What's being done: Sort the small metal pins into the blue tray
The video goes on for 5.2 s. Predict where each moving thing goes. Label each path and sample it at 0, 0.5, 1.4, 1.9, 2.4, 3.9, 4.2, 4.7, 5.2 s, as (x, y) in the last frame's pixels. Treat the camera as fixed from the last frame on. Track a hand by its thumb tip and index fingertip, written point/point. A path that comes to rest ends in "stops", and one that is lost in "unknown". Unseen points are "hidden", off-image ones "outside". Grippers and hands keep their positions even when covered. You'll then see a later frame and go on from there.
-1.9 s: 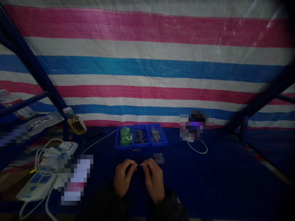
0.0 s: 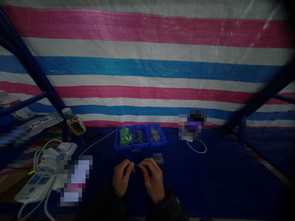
small clear bag of metal pins: (158, 158) (158, 158) (158, 158) (158, 158) (158, 158) (158, 158) (157, 158) (157, 159) (151, 158)
left hand: (133, 163)/(134, 172) (133, 162)/(134, 172) (132, 160)/(136, 168) (132, 160)/(136, 167) (132, 160)/(135, 168) (133, 159)/(136, 168) (133, 160)/(136, 167) (133, 160)/(137, 166) (137, 164)/(138, 161)
right hand: (143, 165)/(139, 168) (140, 166)/(136, 168) (200, 131)/(203, 130) (200, 132)/(201, 132) (200, 131)/(200, 132) (170, 149)/(172, 153) (157, 165)/(152, 157) (157, 162)/(153, 160) (152, 158)/(148, 159)

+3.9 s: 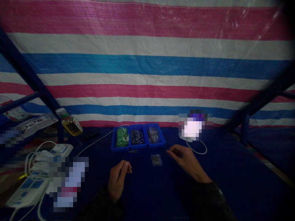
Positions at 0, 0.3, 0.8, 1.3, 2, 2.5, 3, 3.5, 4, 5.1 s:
small clear bag of metal pins: (156, 160) (155, 160) (155, 161) (148, 161) (135, 168) stops
left hand: (128, 162)/(132, 172) (129, 163)/(132, 170) (129, 163)/(133, 169) (133, 167)/(135, 164) (134, 168)/(134, 169) (134, 170)/(132, 176) (134, 170)/(134, 174) (134, 168)/(134, 173) (135, 170)/(135, 173) (132, 169)/(135, 169)
right hand: (169, 151)/(170, 155) (155, 168)/(150, 159) (155, 164)/(151, 162) (149, 161)/(144, 162) (138, 169)/(133, 168) (138, 170)/(134, 173) (138, 171)/(133, 173) (138, 170)/(135, 172) (140, 170)/(137, 175) (140, 171)/(136, 171)

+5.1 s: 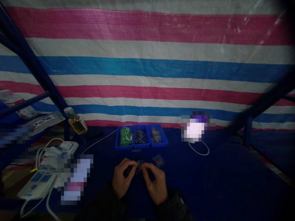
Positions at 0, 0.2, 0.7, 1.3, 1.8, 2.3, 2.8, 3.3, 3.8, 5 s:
small clear bag of metal pins: (140, 166) (140, 165) (140, 166) (141, 166) (140, 166) (140, 165) (139, 166) (140, 168) (161, 145) hidden
right hand: (144, 169)/(140, 168) (147, 167)/(141, 163) (144, 167)/(139, 166) (147, 167)/(143, 167) (145, 167)/(141, 169) (145, 168)/(143, 168) (144, 167)/(141, 168) (146, 168)/(142, 169) (165, 141)/(163, 141) (198, 130)/(212, 120)

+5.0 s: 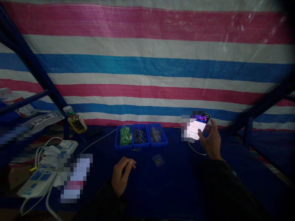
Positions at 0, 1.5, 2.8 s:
small clear bag of metal pins: (159, 160) (158, 162) (159, 169)
left hand: (132, 162)/(136, 166) (154, 174)/(159, 166) (159, 171)/(157, 173)
right hand: (198, 130)/(212, 120) (206, 131)/(208, 120) (202, 128)/(203, 120)

